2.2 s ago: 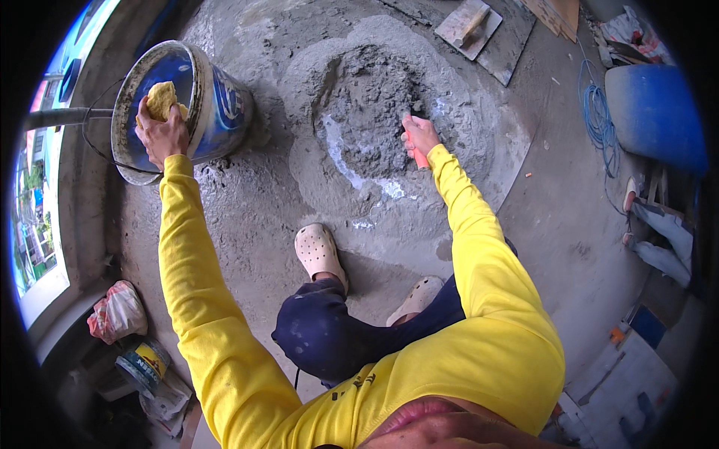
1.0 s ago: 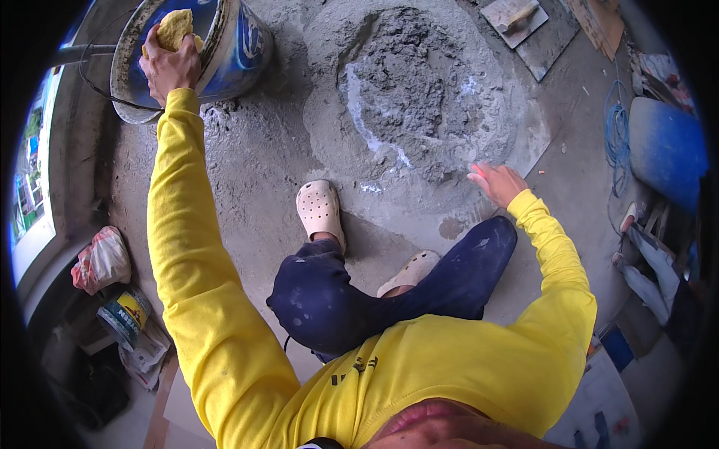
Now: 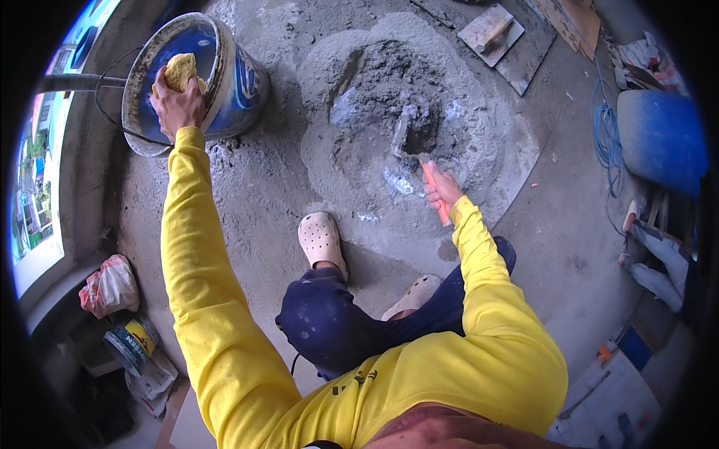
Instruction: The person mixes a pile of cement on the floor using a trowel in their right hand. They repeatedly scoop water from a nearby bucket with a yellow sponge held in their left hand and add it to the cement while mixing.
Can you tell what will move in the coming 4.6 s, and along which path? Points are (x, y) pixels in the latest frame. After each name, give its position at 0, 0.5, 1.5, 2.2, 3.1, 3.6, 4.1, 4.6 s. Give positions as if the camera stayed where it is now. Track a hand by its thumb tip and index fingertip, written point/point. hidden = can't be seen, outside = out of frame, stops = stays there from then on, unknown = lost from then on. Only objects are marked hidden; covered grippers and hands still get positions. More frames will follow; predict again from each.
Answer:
trowel with orange handle: (417, 155) (385, 171) (416, 122) (434, 90) (416, 151) (403, 166) (439, 137) (464, 188)
yellow sponge: (180, 73) (180, 71) (184, 66) (184, 68) (188, 72) (184, 78) (181, 84) (339, 66)
left hand: (194, 75)/(165, 70) (191, 75)/(161, 67) (195, 69)/(167, 60) (193, 69)/(165, 59) (198, 77)/(174, 66) (220, 86)/(218, 65) (183, 80)/(180, 50) (333, 48)/(348, 52)
right hand: (432, 162)/(426, 183) (392, 189)/(395, 199) (421, 135)/(408, 133) (441, 99)/(443, 96) (423, 200)/(425, 169) (413, 218)/(412, 185) (436, 181)/(441, 156) (452, 219)/(460, 201)

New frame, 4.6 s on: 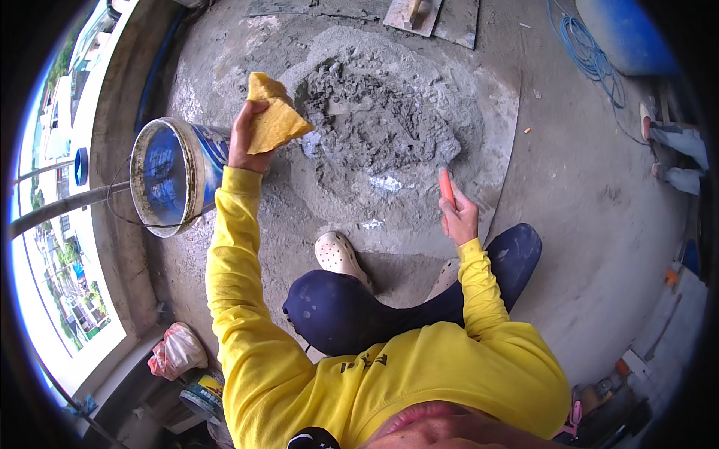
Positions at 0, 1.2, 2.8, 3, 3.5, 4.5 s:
trowel with orange handle: (444, 165) (384, 137) (427, 150) (436, 153) (376, 132) (377, 129)
yellow sponge: (273, 114) (188, 128) (167, 169) (166, 171) (164, 166) (169, 162)
left hand: (259, 105)/(277, 98) (195, 115)/(163, 121) (172, 160)/(155, 173) (170, 159)/(152, 172) (170, 151)/(152, 164) (176, 153)/(158, 162)
right hand: (443, 200)/(446, 179) (405, 172)/(396, 148) (450, 183)/(446, 159) (450, 178)/(447, 163) (394, 159)/(395, 140) (386, 150)/(386, 143)

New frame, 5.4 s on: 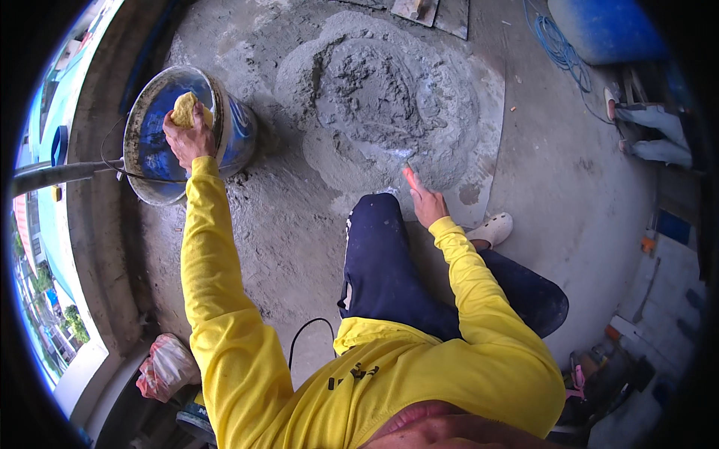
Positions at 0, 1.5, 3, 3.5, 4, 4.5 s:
trowel with orange handle: (401, 161) (415, 80) (418, 130) (387, 97) (421, 118) (421, 127)
yellow sponge: (189, 110) (197, 97) (191, 107) (188, 109) stops
right hand: (413, 190)/(416, 171) (428, 102)/(421, 91) (417, 152)/(420, 155) (395, 122)/(400, 108) (425, 139)/(431, 128) (435, 156)/(438, 138)

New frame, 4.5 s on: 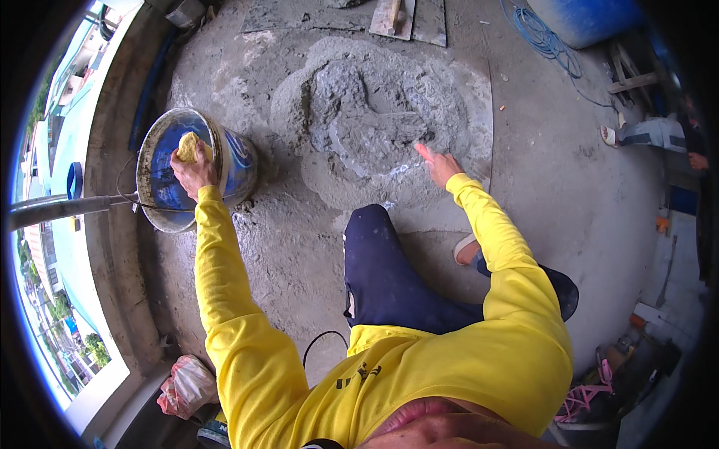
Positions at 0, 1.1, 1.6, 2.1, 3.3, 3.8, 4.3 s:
trowel with orange handle: (411, 139) (456, 193) (442, 151) (446, 121) (423, 104) (441, 115) (471, 148)
right hand: (428, 165)/(428, 147) (454, 204)/(449, 203) (437, 177)/(445, 166) (429, 137)/(434, 135) (434, 128)/(437, 122) (436, 136)/(442, 132) (459, 169)/(467, 161)

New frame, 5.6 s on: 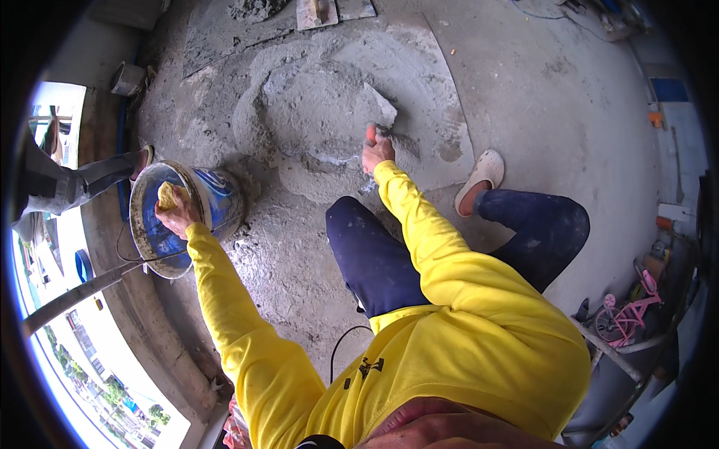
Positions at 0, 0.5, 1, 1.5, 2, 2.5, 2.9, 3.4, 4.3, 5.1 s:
trowel with orange handle: (376, 121) (451, 164) (394, 143) (429, 188) (416, 195) (361, 143) (388, 212) (362, 203) (321, 178) (349, 169)
right hand: (367, 141)/(369, 142) (473, 179)/(465, 162) (421, 155)/(410, 139) (461, 194)/(445, 183) (447, 199)/(431, 189) (391, 171)/(385, 152) (422, 218)/(403, 208) (395, 215)/(380, 199) (338, 175)/(342, 170) (372, 162)/(371, 156)

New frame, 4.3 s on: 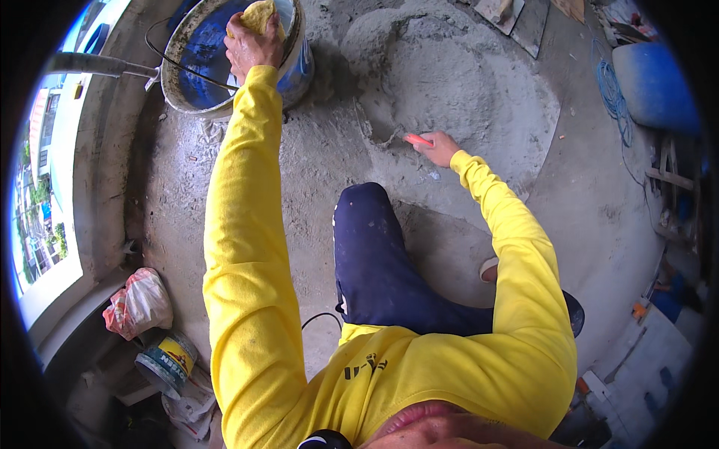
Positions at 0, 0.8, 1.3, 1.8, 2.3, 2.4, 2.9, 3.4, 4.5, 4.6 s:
trowel with orange handle: (395, 135) (427, 149) (359, 101) (424, 89) (377, 47) (404, 52) (354, 18) (418, 40) (379, 79) (385, 80)
left hand: (279, 16)/(241, 16) (267, 15)/(231, 19) (270, 12)/(230, 17) (268, 20)/(227, 26) (266, 18)/(229, 21) (267, 19)/(230, 22) (267, 18)/(230, 21) (265, 23)/(229, 25) (268, 15)/(230, 19) (266, 16)/(227, 21)
right hand: (415, 146)/(418, 143) (453, 161)/(452, 155) (374, 122)/(370, 119) (429, 116)/(421, 105) (375, 64)/(375, 68) (402, 69)/(403, 74) (350, 27)/(350, 35) (413, 52)/(413, 58) (386, 100)/(386, 104) (392, 99)/(392, 104)

